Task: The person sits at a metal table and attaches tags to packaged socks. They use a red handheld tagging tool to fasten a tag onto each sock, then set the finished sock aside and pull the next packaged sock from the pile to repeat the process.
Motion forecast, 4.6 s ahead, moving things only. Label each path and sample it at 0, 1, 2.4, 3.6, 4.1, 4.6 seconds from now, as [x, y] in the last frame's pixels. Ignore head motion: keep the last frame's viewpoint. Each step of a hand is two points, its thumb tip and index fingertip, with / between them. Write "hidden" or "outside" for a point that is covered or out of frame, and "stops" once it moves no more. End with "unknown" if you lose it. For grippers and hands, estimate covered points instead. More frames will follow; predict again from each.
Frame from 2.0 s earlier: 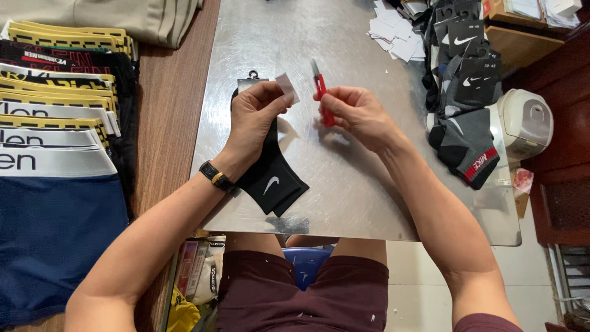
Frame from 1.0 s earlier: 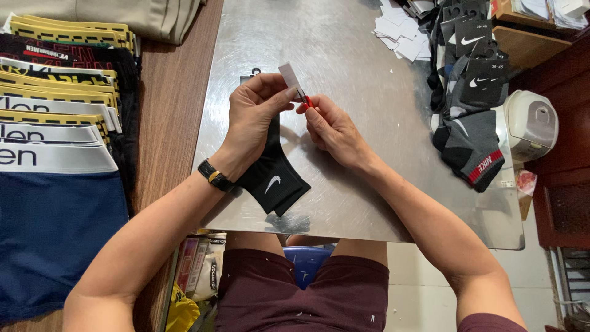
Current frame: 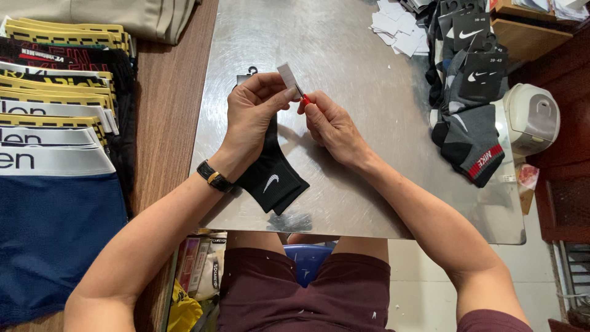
red thread snips: [305, 100] [307, 99] [350, 125] [328, 100] [306, 96] [306, 98]
small white paper tag: [289, 79] [293, 86] [281, 91] [289, 96] [294, 93] [298, 94]
left hand: [290, 93]/[290, 80] [290, 94]/[296, 91] [279, 91]/[283, 92] [286, 91]/[291, 91] [288, 93]/[293, 89] [292, 94]/[298, 91]
right hand: [309, 105]/[299, 115] [310, 104]/[301, 112] [342, 110]/[338, 132] [333, 107]/[317, 111] [311, 103]/[298, 104] [309, 104]/[298, 108]

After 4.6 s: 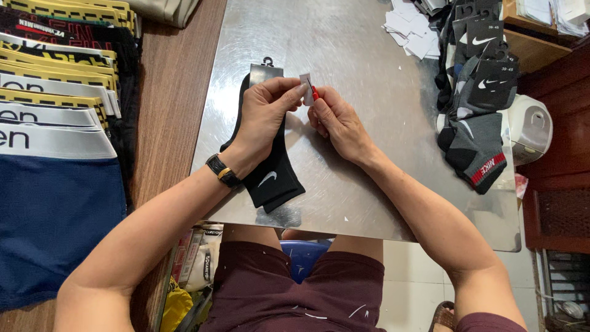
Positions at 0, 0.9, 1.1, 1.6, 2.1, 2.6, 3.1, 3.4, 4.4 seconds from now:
red thread snips: [315, 94] [318, 96] [319, 97] [319, 100] [320, 101] [331, 86] [337, 91] [337, 98] [323, 107]
small white paper tag: [307, 89] [310, 93] [309, 94] [308, 102] [309, 107] [289, 80] [302, 102] [314, 103] [299, 87]
left hand: [301, 89]/[307, 86] [304, 92]/[309, 89] [305, 94]/[309, 91] [304, 99]/[308, 99] [305, 103]/[310, 104] [286, 76]/[291, 76] [301, 95]/[306, 94] [309, 106]/[306, 98] [298, 91]/[303, 92]
right hand: [318, 101]/[305, 103] [323, 100]/[309, 107] [325, 101]/[312, 111] [326, 102]/[318, 119] [326, 103]/[318, 119] [337, 90]/[321, 99] [342, 85]/[323, 94] [324, 104]/[321, 108] [331, 97]/[311, 112]

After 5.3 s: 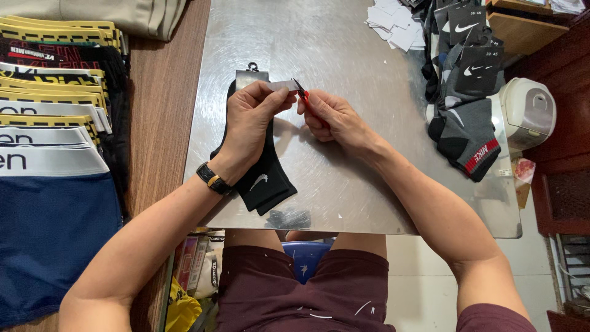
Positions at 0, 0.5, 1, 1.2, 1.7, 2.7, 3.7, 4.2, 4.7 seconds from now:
red thread snips: [305, 97] [308, 95] [311, 100] [311, 99] [324, 77] [331, 86] [302, 94] stops
small white paper tag: [282, 86] [283, 87] [286, 88] [287, 89] [278, 81] [301, 103] [282, 77] stops
left hand: [283, 91]/[289, 93] [283, 90]/[287, 94] [288, 93]/[293, 95] [288, 94]/[292, 97] [277, 83]/[281, 86] [294, 108]/[299, 98] [275, 78]/[282, 77] stops
right hand: [314, 95]/[303, 115] [315, 93]/[309, 115] [316, 92]/[310, 115] [317, 91]/[312, 116] [328, 78]/[317, 98] [308, 98]/[323, 99] [310, 97]/[295, 107] [308, 99]/[296, 111] [308, 99]/[299, 114]

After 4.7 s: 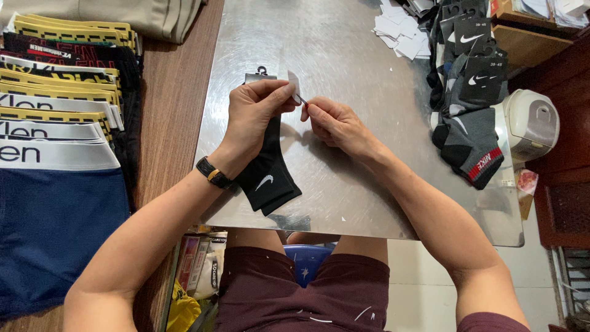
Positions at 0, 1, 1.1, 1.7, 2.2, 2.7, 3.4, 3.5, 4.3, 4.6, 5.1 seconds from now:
red thread snips: [307, 105] [313, 116] [313, 116] [313, 117] [312, 117] [314, 104] [312, 104] [312, 104] [316, 111] stops
small white paper tag: [294, 87] [301, 103] [301, 104] [300, 107] [299, 107] [296, 93] [299, 95] [299, 95] [299, 110] stops
left hand: [287, 88]/[294, 86] [295, 98]/[299, 101] [295, 99]/[299, 101] [296, 101]/[300, 104] [295, 101]/[298, 104] [289, 91]/[294, 91] [292, 95]/[299, 95] [291, 95]/[299, 96] [295, 99]/[301, 104] stops
right hand: [314, 107]/[305, 122] [321, 113]/[314, 133] [320, 113]/[314, 133] [319, 114]/[312, 134] [318, 115]/[313, 134] [322, 102]/[311, 120] [320, 105]/[310, 123] [319, 105]/[311, 123] [322, 108]/[315, 128] stops

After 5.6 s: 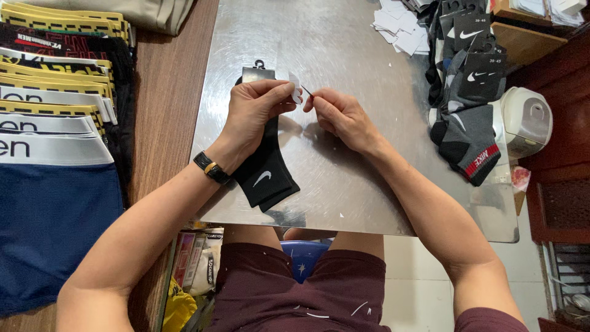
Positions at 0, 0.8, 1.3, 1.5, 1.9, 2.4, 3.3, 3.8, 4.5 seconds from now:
red thread snips: [312, 96] [314, 100] [311, 94] [310, 96] [309, 97] [309, 98] [317, 108] [318, 109] [321, 105]
small white paper tag: [295, 89] [296, 90] [296, 88] [296, 90] [297, 91] [297, 93] [295, 102] [296, 104] [295, 91]
left hand: [287, 86]/[294, 88] [287, 88]/[295, 90] [288, 86]/[295, 87] [289, 88]/[295, 89] [290, 90]/[296, 92] [289, 90]/[296, 93] [294, 95]/[295, 98] [294, 97]/[298, 100] [288, 86]/[295, 91]
right hand: [317, 101]/[308, 109] [308, 106]/[315, 99] [319, 96]/[307, 114] [318, 98]/[308, 116] [318, 97]/[309, 117] [317, 97]/[309, 117] [320, 101]/[315, 123] [318, 104]/[313, 125] [310, 111]/[316, 95]

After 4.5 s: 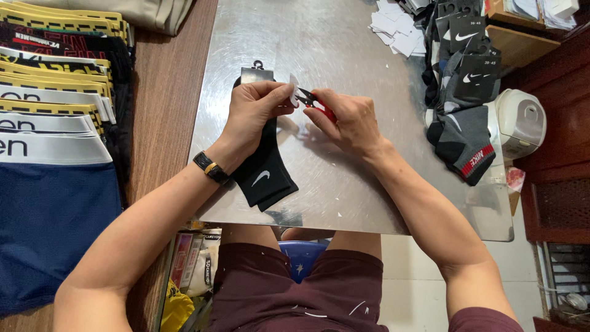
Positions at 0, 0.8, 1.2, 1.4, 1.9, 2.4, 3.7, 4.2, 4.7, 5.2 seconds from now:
red thread snips: [319, 105] [317, 104] [317, 104] [317, 104] [348, 74] [368, 84] stops
small white paper tag: [293, 91] [294, 93] [295, 93] [295, 94] [291, 94] [281, 86] [290, 95] [292, 87] [285, 86] [282, 87]
left hand: [286, 87]/[293, 91] [287, 88]/[293, 96] [287, 89]/[295, 95] [288, 90]/[295, 96] [286, 90]/[292, 90] [279, 83]/[284, 85] [285, 91]/[283, 83] [279, 97]/[263, 89] [272, 90]/[262, 91] [274, 90]/[262, 91]
right hand: [307, 111]/[314, 96] [306, 108]/[313, 97] [306, 107]/[315, 98] [306, 107]/[315, 96] [339, 80]/[349, 74] [312, 202]/[291, 161] [299, 96]/[292, 92] [302, 82]/[301, 82] [293, 79]/[294, 82] [291, 80]/[293, 81]

